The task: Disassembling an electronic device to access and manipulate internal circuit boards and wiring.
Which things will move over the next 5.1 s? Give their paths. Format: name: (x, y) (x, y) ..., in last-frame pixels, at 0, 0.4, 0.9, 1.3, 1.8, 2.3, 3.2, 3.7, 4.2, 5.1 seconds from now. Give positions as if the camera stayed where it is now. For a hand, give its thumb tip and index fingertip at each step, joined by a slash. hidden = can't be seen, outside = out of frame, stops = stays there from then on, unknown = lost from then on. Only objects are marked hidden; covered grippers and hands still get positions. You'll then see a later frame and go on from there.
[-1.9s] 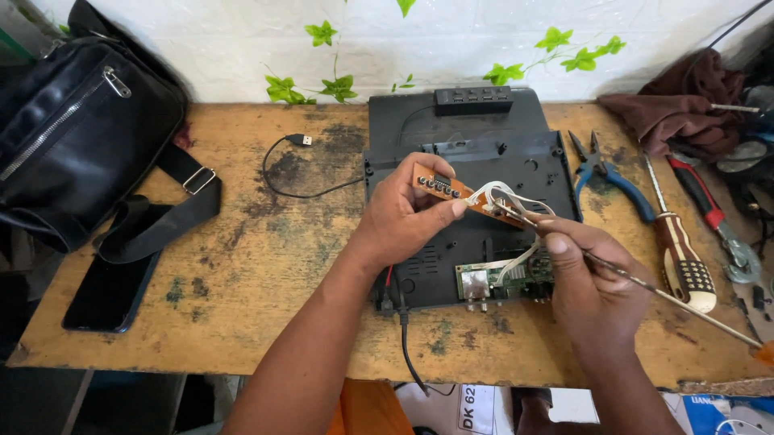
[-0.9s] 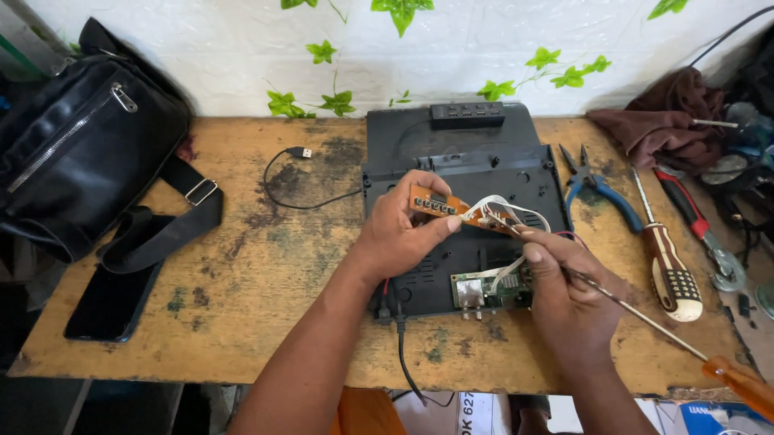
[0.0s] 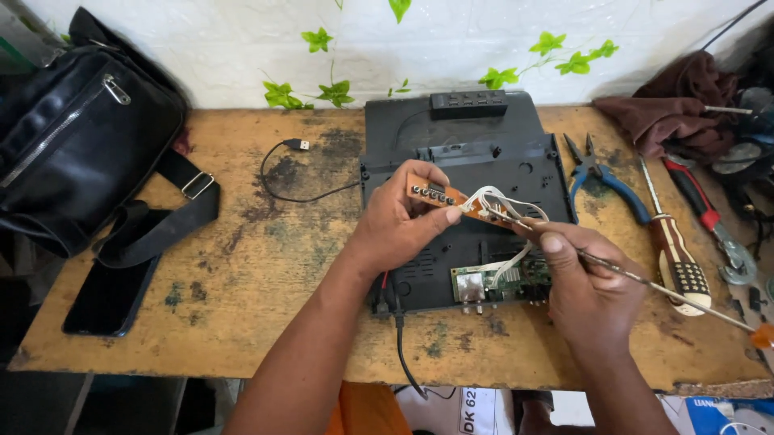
long orange-handled screwdriver: (669, 292) (667, 293) (665, 283) (661, 269) (656, 274) (643, 292) (671, 276) (660, 302) (552, 110) (539, 101)
right hand: (548, 232)/(539, 228) (549, 233)/(538, 228) (543, 230)/(530, 225) (540, 227)/(528, 225) (534, 228)/(524, 224) (527, 231)/(522, 223) (542, 224)/(527, 224) (523, 232)/(518, 227) (510, 205)/(504, 196) (488, 201)/(503, 185)

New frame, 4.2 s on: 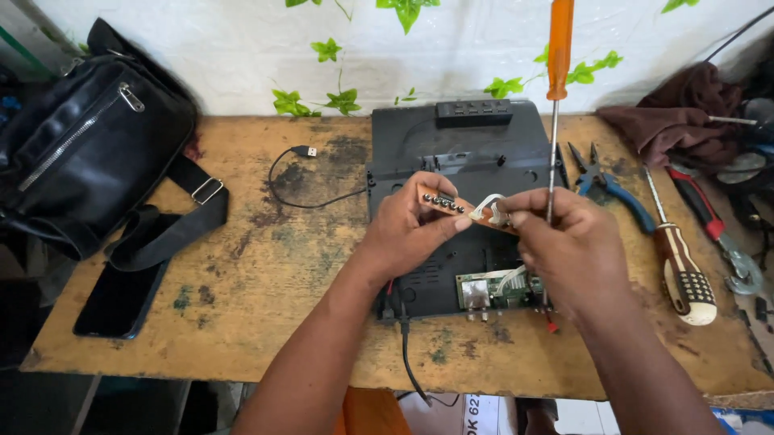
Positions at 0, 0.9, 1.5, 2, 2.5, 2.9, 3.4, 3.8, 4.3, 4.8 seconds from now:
narrow orange circuit board with white wires: (475, 214) (473, 215) (474, 216) (473, 216) (472, 215) (473, 220) (468, 233) stops
long orange-handled screwdriver: (555, 121) (543, 112) (499, 120) (509, 119) (505, 122) (484, 130) (453, 154) stops
left hand: (463, 220)/(452, 196) (462, 222)/(450, 194) (463, 222)/(452, 193) (463, 220)/(450, 193) (463, 221)/(453, 191) (463, 221)/(469, 210) (463, 228)/(461, 226) stops
right hand: (514, 213)/(507, 204) (492, 210)/(507, 194) (486, 209)/(503, 200) (490, 211)/(506, 199) (482, 210)/(506, 193) (486, 218)/(498, 199) (475, 233)/(478, 212) stops

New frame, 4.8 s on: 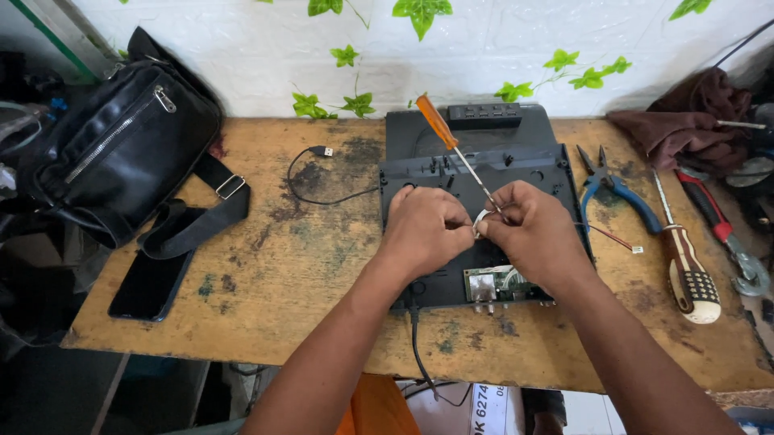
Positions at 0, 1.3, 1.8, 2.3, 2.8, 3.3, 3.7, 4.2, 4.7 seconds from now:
long orange-handled screwdriver: (462, 157) (465, 144) (720, 176) (662, 270) (626, 300) (626, 267) (638, 269) (624, 277) (620, 276)
left hand: (474, 225)/(474, 224) (466, 221)/(476, 218) (447, 246)/(447, 210) (446, 245)/(448, 215) stops
right hand: (483, 227)/(488, 213) (498, 208)/(497, 202) (659, 160)/(614, 173) (562, 229)/(538, 242) (529, 245)/(515, 250) (513, 235)/(499, 243) (525, 237)/(512, 245) (521, 238)/(508, 250) (516, 239)/(504, 247)

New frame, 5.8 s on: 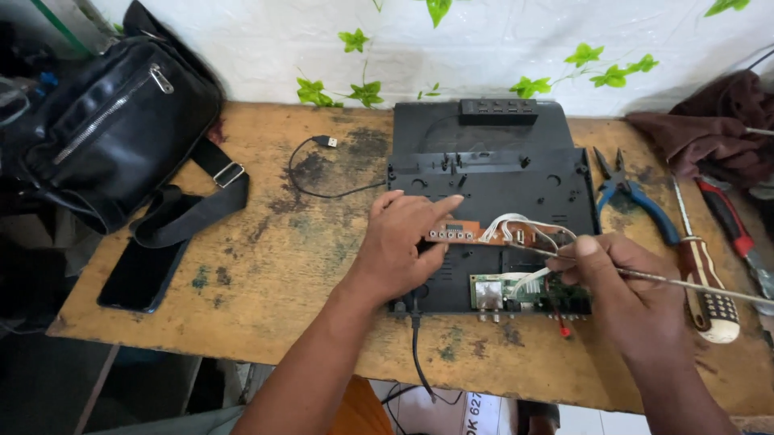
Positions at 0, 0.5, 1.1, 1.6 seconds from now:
narrow orange circuit board with white wires: (489, 234) (482, 234) (478, 232) (501, 219)
long orange-handled screwdriver: (708, 289) (680, 199) (456, 213) (478, 232)
left hand: (445, 245)/(456, 199) (440, 234)/(439, 185) (431, 227)/(424, 169) (429, 224)/(412, 162)
right hand: (583, 241)/(557, 259) (584, 206)/(556, 218) (493, 248)/(488, 214) (522, 242)/(509, 209)

